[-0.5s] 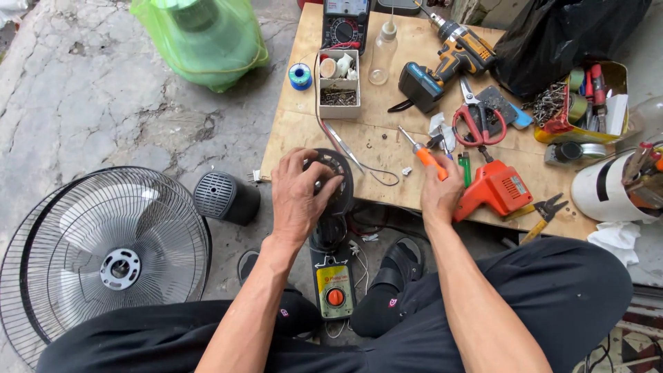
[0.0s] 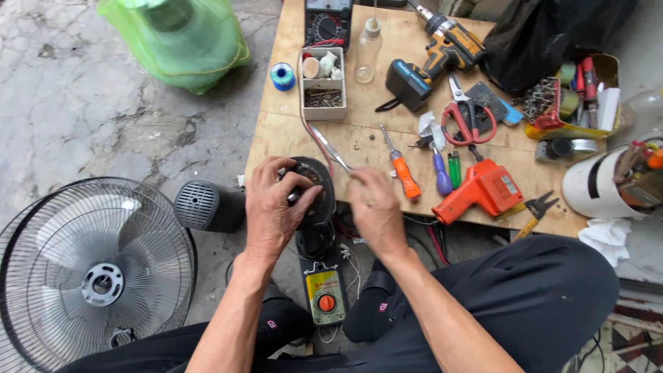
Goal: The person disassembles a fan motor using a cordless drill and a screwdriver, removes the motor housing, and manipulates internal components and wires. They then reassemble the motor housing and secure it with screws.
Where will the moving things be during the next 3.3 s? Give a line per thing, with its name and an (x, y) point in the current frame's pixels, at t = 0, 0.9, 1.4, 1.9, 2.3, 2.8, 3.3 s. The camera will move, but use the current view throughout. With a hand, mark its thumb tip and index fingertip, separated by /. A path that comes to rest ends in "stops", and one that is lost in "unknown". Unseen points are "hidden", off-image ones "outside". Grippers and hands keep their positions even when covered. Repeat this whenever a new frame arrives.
left hand: (319, 188)/(310, 186) (312, 193)/(309, 188) (313, 195)/(308, 186) (312, 193)/(306, 189) (305, 207)/(289, 162) (303, 208)/(285, 171) (299, 209)/(281, 169)
right hand: (355, 184)/(352, 174) (327, 189)/(319, 179) (326, 191)/(318, 181) (322, 193)/(315, 181) (305, 194)/(312, 185) (303, 192)/(303, 188) (309, 192)/(306, 188)

